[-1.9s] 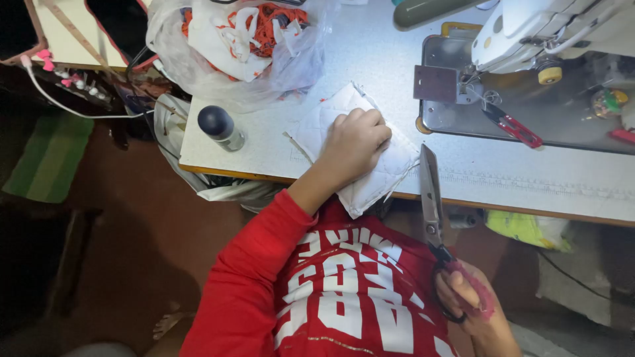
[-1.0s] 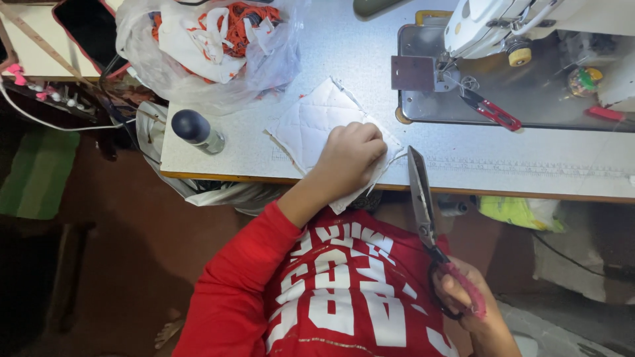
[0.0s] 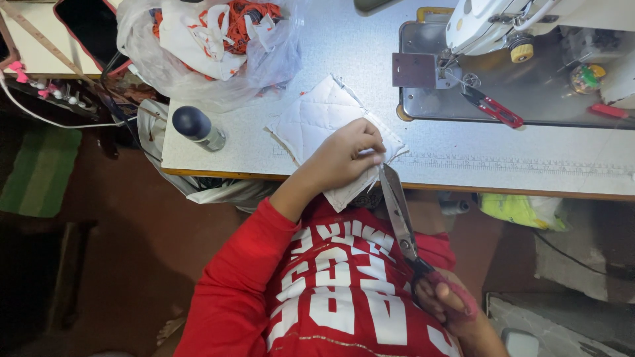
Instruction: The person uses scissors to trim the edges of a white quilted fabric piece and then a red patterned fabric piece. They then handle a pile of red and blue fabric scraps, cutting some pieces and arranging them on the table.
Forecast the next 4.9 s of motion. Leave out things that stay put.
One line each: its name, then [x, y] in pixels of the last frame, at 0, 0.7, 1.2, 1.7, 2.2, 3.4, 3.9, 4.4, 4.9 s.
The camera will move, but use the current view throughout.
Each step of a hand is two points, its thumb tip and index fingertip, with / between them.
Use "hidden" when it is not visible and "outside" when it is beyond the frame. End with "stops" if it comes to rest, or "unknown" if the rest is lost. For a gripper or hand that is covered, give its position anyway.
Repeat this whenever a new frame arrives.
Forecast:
large scissors with pink-wrapped handle: [409, 248] [446, 219] [450, 200] [451, 199] [478, 213] [432, 186] [418, 178] [411, 180] [411, 180]
quilted fabric piece, white on one side and red checked on the other: [336, 141] [338, 140] [339, 141] [339, 140] [341, 143] [358, 150] [364, 134] stops
left hand: [383, 159]/[382, 156] [379, 152]/[376, 155] [385, 154]/[379, 155] [372, 130]/[372, 139] [249, 33]/[254, 16] [291, 120]/[315, 123] [297, 144]/[297, 124] [284, 143]/[285, 143] [291, 137]/[291, 139]
right hand: [438, 288]/[434, 296] [448, 260]/[476, 274] [460, 232]/[498, 241] [487, 234]/[497, 239] [475, 250]/[520, 275] [441, 222]/[470, 232] [425, 218]/[463, 227] [425, 215]/[455, 225] [423, 218]/[456, 225]

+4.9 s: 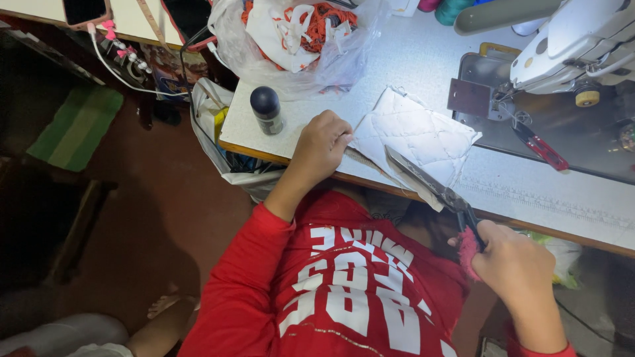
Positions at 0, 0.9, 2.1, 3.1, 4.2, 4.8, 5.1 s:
large scissors with pink-wrapped handle: [451, 199] [442, 187] [424, 178] [461, 218] [509, 216] [478, 171] [469, 146]
quilted fabric piece, white on one side and red checked on the other: [414, 146] [413, 145] [409, 144] [411, 147] [409, 152] [403, 144] [399, 141]
left hand: [349, 136]/[349, 137] [346, 141]/[345, 142] [342, 133]/[341, 135] [349, 125]/[348, 130] [401, 77]/[411, 66] [390, 74]/[396, 83] [396, 72]/[397, 80]
right hand: [458, 237]/[490, 250] [467, 212]/[496, 229] [443, 205]/[471, 218] [467, 258]/[507, 275] [500, 255]/[521, 266] [476, 208]/[514, 224] [471, 186]/[514, 191]

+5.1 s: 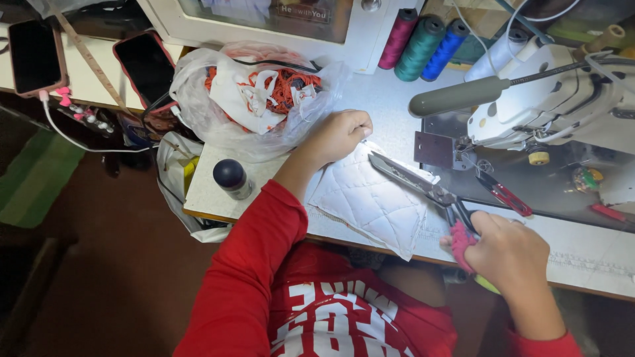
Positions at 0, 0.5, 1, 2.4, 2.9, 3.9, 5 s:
large scissors with pink-wrapped handle: [440, 196] [432, 180] [429, 176] [436, 181] [427, 173] [422, 166] [413, 159]
quilted fabric piece, white on one side and red checked on the other: [372, 199] [371, 198] [371, 200] [371, 198] [371, 199] [368, 192] [363, 183]
left hand: [364, 131]/[365, 138] [366, 130]/[368, 135] [367, 127]/[368, 134] [359, 128]/[360, 136] [359, 128]/[362, 137] [363, 112]/[364, 117] [361, 105]/[364, 109]
right hand: [447, 237]/[488, 241] [439, 211]/[478, 221] [432, 217]/[472, 214] [438, 220]/[482, 220] [429, 217]/[466, 207] [421, 202]/[463, 205] [443, 199]/[448, 200]

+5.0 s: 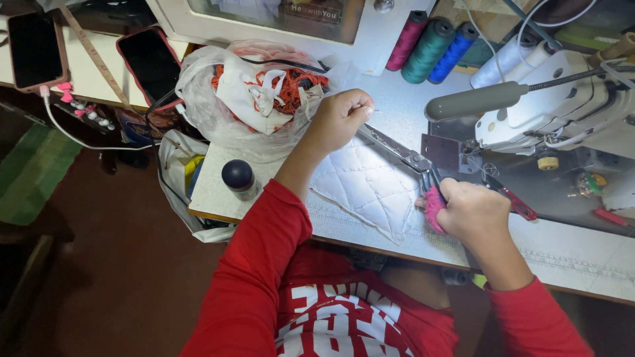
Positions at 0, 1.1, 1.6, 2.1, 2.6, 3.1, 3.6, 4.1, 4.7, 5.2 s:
large scissors with pink-wrapped handle: [419, 163] [435, 164] [483, 208] [473, 186] [471, 191] [488, 245] [491, 255] [481, 242] [469, 236] [460, 231]
left hand: [367, 108]/[371, 111] [303, 70]/[310, 65] [342, 81]/[329, 87] [395, 192]/[402, 158] [407, 194]/[417, 202] [417, 173]/[410, 177] [416, 179]/[412, 183] [413, 173]/[409, 176] [415, 173]/[410, 177] [406, 157]/[408, 160]
right hand: [449, 203]/[453, 204] [467, 207]/[472, 212] [476, 246]/[519, 262] [463, 216]/[496, 230] [462, 227]/[498, 226] [499, 280]/[538, 308] [493, 288]/[531, 315] [486, 272]/[525, 298] [474, 266]/[509, 287] [463, 262]/[498, 277]

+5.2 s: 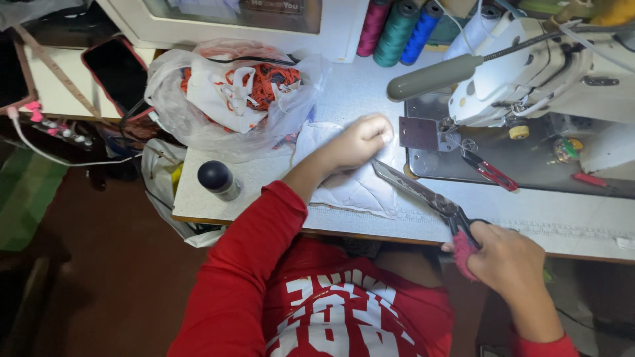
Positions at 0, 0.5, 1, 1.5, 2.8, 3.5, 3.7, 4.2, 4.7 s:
large scissors with pink-wrapped handle: [444, 207] [490, 238] [499, 262] [492, 271] [411, 333] [393, 304] [388, 298] [388, 293] [406, 312]
quilted fabric piece, white on one side and red checked on the other: [345, 170] [345, 169] [343, 176] [381, 179] [404, 217] [402, 217] [402, 214] stops
left hand: [384, 139]/[385, 142] [279, 88]/[281, 81] [382, 252]/[385, 173] [369, 175]/[377, 168] [353, 248]/[356, 254] [355, 252]/[358, 260] [356, 252]/[358, 261] [355, 250]/[357, 262] [264, 103]/[269, 89]
right hand: [450, 238]/[485, 249] [488, 281]/[521, 297] [491, 304]/[526, 323] [482, 310]/[507, 318] outside [401, 355]/[409, 342] [400, 349]/[408, 337] [392, 335]/[412, 335] outside/[436, 355]

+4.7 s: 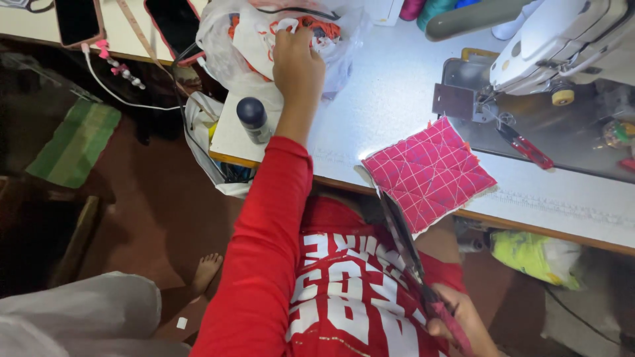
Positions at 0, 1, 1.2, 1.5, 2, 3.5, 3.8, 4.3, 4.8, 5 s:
large scissors with pink-wrapped handle: [417, 270] [468, 283] [461, 277] [464, 275] [475, 258] [578, 160] stops
quilted fabric piece, white on one side and red checked on the other: [428, 176] [420, 169] [407, 166] [409, 167] [415, 165] [404, 95] [402, 99] [406, 103] [404, 112] [409, 109]
left hand: [304, 54]/[310, 39] [390, 209]/[392, 213] [363, 194]/[362, 203] [367, 199]/[368, 209] [379, 194]/[361, 212] [401, 35]/[398, 24] [413, 72]/[414, 47] [414, 63]/[408, 43] [413, 63]/[411, 53] [415, 49]/[415, 46]
right hand: [429, 324]/[441, 315] [475, 343]/[473, 333] [461, 333]/[463, 324] [462, 327]/[468, 323] [456, 303]/[483, 314] [439, 69]/[448, 55] [440, 65]/[444, 58] [442, 75]/[449, 60] [441, 74]/[445, 71] [455, 67]/[450, 65]

